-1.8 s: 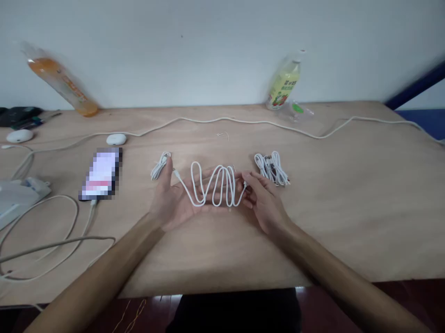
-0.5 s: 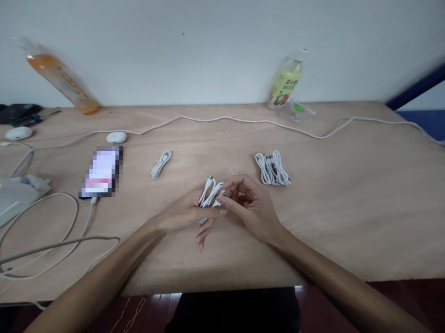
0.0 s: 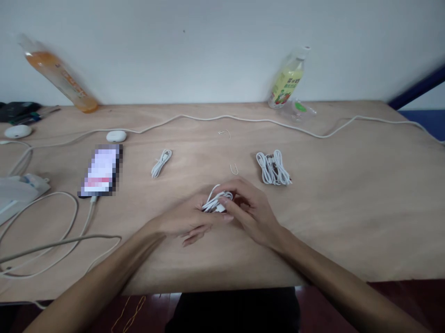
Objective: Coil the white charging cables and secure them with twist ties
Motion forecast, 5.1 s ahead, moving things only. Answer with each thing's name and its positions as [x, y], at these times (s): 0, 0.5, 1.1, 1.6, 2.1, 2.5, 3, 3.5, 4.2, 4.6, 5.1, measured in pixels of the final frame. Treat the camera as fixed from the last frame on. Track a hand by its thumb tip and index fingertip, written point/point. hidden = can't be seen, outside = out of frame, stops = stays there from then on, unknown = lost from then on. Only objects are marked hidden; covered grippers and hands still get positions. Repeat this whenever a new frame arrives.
white charging cable: [216, 203] [222, 217] [226, 206] [225, 211] [228, 203] [224, 202] [227, 201] [231, 203] [230, 205] [226, 202] [227, 200]
left hand: [237, 221]/[224, 221] [238, 250]/[223, 243] [233, 193]/[232, 218] [232, 197]/[224, 217] [232, 205]/[225, 203] [230, 203]/[231, 210] [227, 205]/[228, 203] [232, 204]/[226, 194] [226, 205]/[228, 208] [226, 202]/[226, 198] [227, 200]/[222, 206]
right hand: [219, 198]/[212, 197] [216, 217]/[213, 215] [233, 189]/[237, 209] [231, 191]/[236, 212] [228, 184]/[241, 204] [230, 189]/[229, 204] [231, 182]/[239, 207] [224, 185]/[235, 207] [227, 186]/[233, 210] [223, 182]/[238, 210] [228, 188]/[230, 210]

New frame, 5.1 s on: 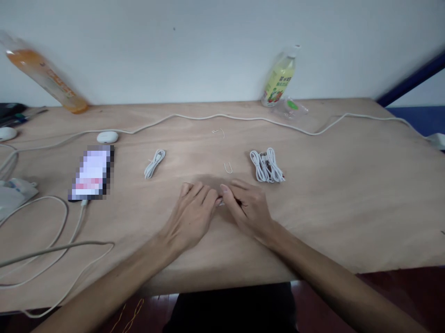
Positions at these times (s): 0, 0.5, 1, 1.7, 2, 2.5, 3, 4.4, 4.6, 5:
white charging cable: [220, 200] [223, 200] [224, 200] [224, 201] [224, 202] [224, 203] [224, 204] [198, 170] [202, 172] [205, 175]
white twist tie: [228, 167] [228, 167] [228, 167] [228, 167] [228, 167] [228, 167] [228, 167] [219, 176] [211, 182] [209, 183]
left hand: [220, 200]/[217, 206] [222, 200]/[218, 206] [223, 200]/[215, 203] [223, 203]/[224, 221] [222, 205]/[223, 219] [224, 206]/[223, 218] [223, 208]/[222, 219] [203, 170]/[195, 189] [207, 174]/[198, 191] [208, 177]/[201, 195]
right hand: [221, 187]/[224, 209] [222, 185]/[231, 208] [221, 183]/[238, 205] [218, 196]/[228, 208] [219, 193]/[227, 210] [220, 192]/[223, 206] [221, 192]/[221, 206] [224, 178]/[222, 182] [219, 186]/[217, 192] [217, 187]/[215, 193]

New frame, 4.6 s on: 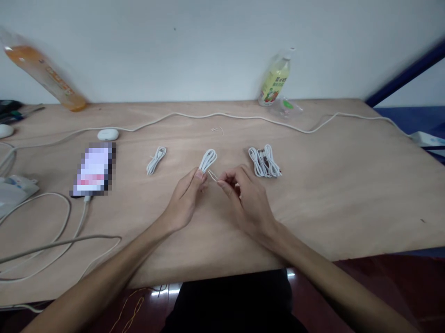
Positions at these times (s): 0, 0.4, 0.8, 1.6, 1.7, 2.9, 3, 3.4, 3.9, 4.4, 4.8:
white charging cable: [204, 166] [207, 169] [212, 174] [216, 178] [217, 180] [216, 182] [217, 182] [220, 180] [217, 180] [209, 176] [210, 174]
left hand: [209, 167]/[200, 185] [210, 170]/[203, 188] [211, 178]/[208, 194] [214, 181]/[215, 200] [216, 183]/[217, 202] [215, 179]/[203, 201] [215, 177]/[212, 200] [217, 174]/[215, 186] [222, 176]/[217, 185] [216, 170]/[209, 182] [213, 167]/[210, 181]
right hand: [220, 180]/[219, 185] [218, 180]/[217, 186] [218, 180]/[216, 186] [217, 181]/[224, 184] [216, 183]/[235, 175] [211, 182]/[219, 175] [212, 180]/[221, 177] [211, 180]/[218, 180] [208, 181]/[218, 180] [211, 184]/[215, 190] [211, 176]/[214, 188]

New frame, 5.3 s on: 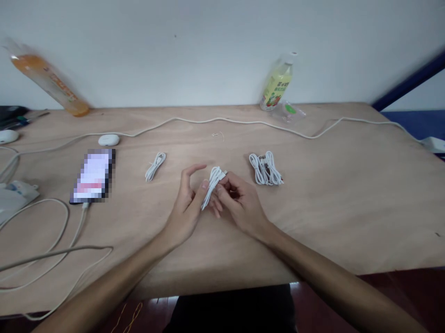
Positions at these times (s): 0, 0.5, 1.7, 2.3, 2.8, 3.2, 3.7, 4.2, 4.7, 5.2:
white charging cable: [212, 186] [215, 189] [210, 190] [211, 196] [213, 186] [212, 193] [212, 193] [216, 191] [219, 195] [218, 197]
left hand: [216, 180]/[208, 168] [210, 188]/[225, 189] [217, 186]/[210, 176] [217, 186]/[217, 187] [217, 191]/[219, 190] [215, 183]/[203, 174] [215, 181]/[209, 178] [213, 189]/[214, 179] [214, 195]/[223, 187] [214, 197]/[224, 190]

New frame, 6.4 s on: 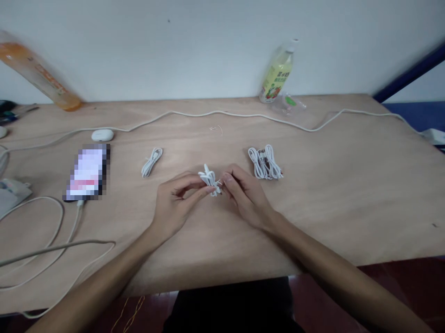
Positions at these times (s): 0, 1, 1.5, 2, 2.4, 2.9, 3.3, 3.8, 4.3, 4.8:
white charging cable: [211, 181] [208, 180] [213, 183] [219, 189] [219, 189] [217, 185] [214, 182] [206, 181] [202, 181] [201, 179]
white twist tie: [220, 181] [215, 181] hidden hidden hidden hidden hidden [214, 180] [212, 181] [209, 181]
left hand: [216, 186]/[213, 189] [209, 187]/[214, 185] [208, 188]/[216, 184] [206, 193]/[219, 185] [205, 191]/[218, 185] [207, 189]/[220, 181] [208, 187]/[217, 183] [205, 185]/[207, 181] [204, 185]/[205, 180] [204, 184]/[203, 180]
right hand: [221, 176]/[223, 191] [218, 182]/[207, 183] [219, 181]/[209, 183] [218, 187]/[209, 188] [218, 187]/[209, 187] [218, 184]/[211, 185] [218, 183]/[211, 185] [215, 183]/[213, 183] [219, 184]/[211, 184] [218, 187]/[209, 188]

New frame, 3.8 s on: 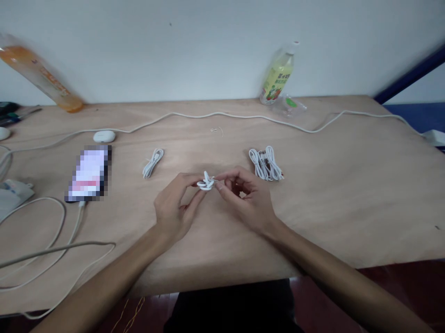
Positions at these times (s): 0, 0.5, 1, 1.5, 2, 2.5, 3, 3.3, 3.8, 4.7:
left hand: [206, 187]/[208, 182] [205, 186]/[206, 182] [205, 186]/[204, 181] [210, 181]/[199, 179] [215, 181]/[200, 162] [217, 189]/[216, 178] stops
right hand: [216, 184]/[214, 184] [220, 185]/[212, 186] [219, 188]/[210, 189] [223, 185]/[211, 180] [216, 181]/[213, 174] [218, 177]/[216, 180] [218, 178]/[216, 180] [219, 175]/[217, 180] [218, 176]/[218, 184] [219, 176]/[217, 179]

